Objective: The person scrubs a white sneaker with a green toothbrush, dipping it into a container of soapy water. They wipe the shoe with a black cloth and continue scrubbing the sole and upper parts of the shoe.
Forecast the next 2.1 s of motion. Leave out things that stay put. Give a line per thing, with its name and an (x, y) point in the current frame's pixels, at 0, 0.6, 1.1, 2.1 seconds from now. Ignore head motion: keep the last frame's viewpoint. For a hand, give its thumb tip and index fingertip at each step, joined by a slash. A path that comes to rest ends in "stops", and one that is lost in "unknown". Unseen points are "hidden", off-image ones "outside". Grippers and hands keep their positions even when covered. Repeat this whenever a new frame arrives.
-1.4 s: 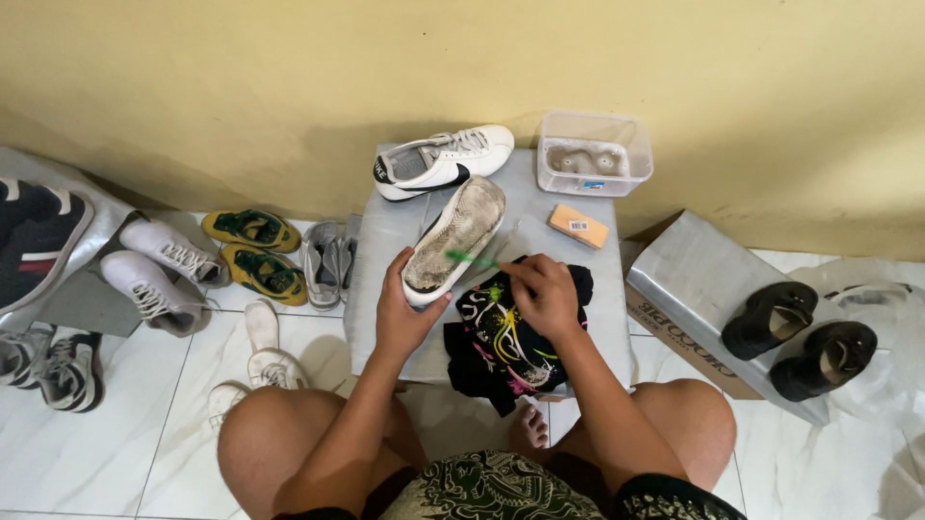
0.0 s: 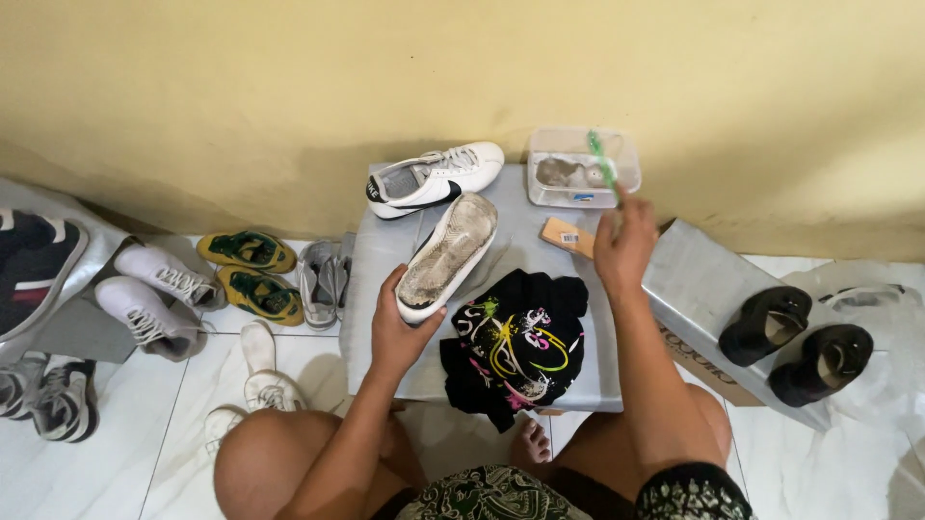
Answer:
green toothbrush: (604, 163) (490, 255) (502, 259) (512, 244)
right hand: (607, 218)/(616, 185) (512, 269)/(507, 259) (513, 265)/(518, 260) (529, 258)/(526, 250)

